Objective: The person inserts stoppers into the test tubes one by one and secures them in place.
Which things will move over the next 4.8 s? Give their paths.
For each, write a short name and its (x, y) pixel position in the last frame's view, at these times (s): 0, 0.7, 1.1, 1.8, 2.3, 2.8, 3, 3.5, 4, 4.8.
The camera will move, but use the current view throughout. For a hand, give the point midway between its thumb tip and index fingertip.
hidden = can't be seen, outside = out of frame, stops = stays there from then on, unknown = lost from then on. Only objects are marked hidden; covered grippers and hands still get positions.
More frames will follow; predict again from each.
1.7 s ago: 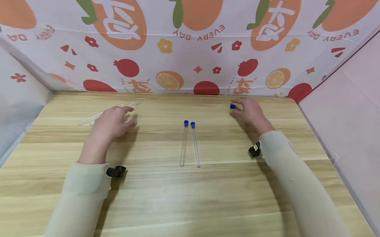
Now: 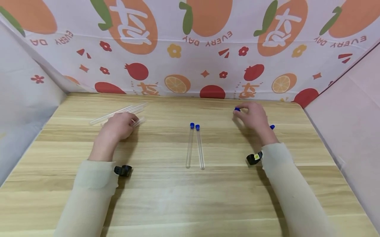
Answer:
clear test tube: (125, 128) (151, 123) (166, 135) (174, 139) (182, 136) (183, 144) (182, 139) (183, 143) (191, 138) (191, 136)
blue stopper: (237, 109) (227, 106) (219, 115) (209, 118) (208, 115) (204, 120) (203, 118) (204, 119) (210, 114) (209, 114)
left hand: (125, 123) (152, 119) (167, 121) (179, 130) (184, 132) (186, 135) (186, 133) (187, 134) (188, 140) (189, 138)
right hand: (226, 110) (216, 105) (209, 108) (201, 115) (200, 111) (198, 117) (197, 116) (196, 120) (201, 115) (201, 113)

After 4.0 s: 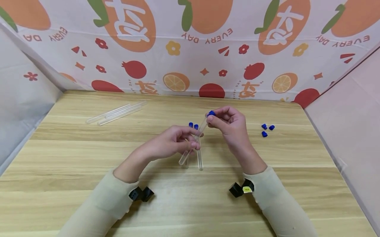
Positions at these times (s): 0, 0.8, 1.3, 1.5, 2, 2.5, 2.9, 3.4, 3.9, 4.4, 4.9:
blue stopper: (211, 114) (210, 114) (209, 115) (209, 116) (208, 116) (207, 116) (207, 121) (208, 121) (214, 113) (212, 115) (211, 114)

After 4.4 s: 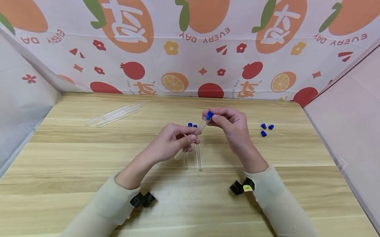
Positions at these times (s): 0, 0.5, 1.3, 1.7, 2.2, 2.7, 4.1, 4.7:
clear test tube: (192, 137) (192, 136) (189, 136) (189, 139) (182, 133) (175, 137) (177, 144) (177, 145)
blue stopper: (210, 115) (209, 114) (206, 116) (205, 114) (193, 109) (188, 115) (185, 123) (185, 123)
left hand: (189, 136) (189, 135) (185, 135) (188, 136) (176, 127) (172, 129) (170, 134) (170, 134)
right hand: (200, 112) (203, 112) (197, 116) (196, 116) (184, 124) (179, 127) (177, 132) (177, 132)

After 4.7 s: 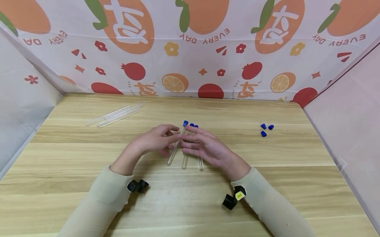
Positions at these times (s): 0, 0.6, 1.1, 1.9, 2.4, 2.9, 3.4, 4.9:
clear test tube: (121, 117) (121, 117) (121, 117) (121, 117) (121, 117) (121, 117) (119, 122) (122, 131)
left hand: (170, 133) (169, 133) (164, 124) (133, 117) (123, 116) (119, 123) (118, 121) (116, 130)
right hand: (177, 132) (178, 130) (197, 110) (226, 108) (236, 120) (245, 129) (247, 132) (256, 122)

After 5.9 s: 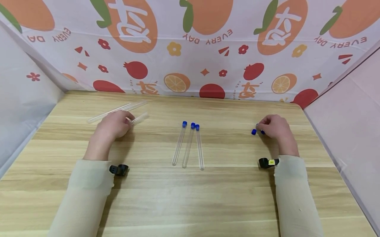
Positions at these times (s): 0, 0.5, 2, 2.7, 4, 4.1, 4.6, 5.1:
clear test tube: (127, 125) (132, 122) (162, 110) (180, 131) (186, 134) stops
blue stopper: (258, 126) (261, 114) (241, 94) (219, 105) (203, 111) stops
left hand: (121, 123) (124, 119) (157, 111) (177, 129) (183, 133) stops
right hand: (250, 126) (253, 113) (234, 92) (212, 103) (196, 111) stops

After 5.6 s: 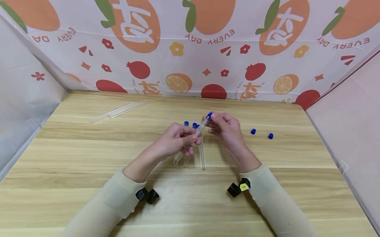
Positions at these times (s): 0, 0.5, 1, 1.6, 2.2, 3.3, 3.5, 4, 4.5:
clear test tube: (192, 139) (192, 140) (192, 138) (196, 132) (193, 130) (194, 134) (194, 133) (193, 134) (179, 133)
blue stopper: (210, 116) (209, 119) (212, 117) (216, 112) (213, 110) (213, 112) (213, 113) (207, 112) (193, 112)
left hand: (190, 138) (189, 139) (190, 137) (192, 134) (189, 132) (188, 134) (188, 135) (187, 136) (173, 132)
right hand: (202, 115) (202, 119) (204, 116) (207, 109) (205, 107) (205, 111) (205, 110) (199, 111) (185, 121)

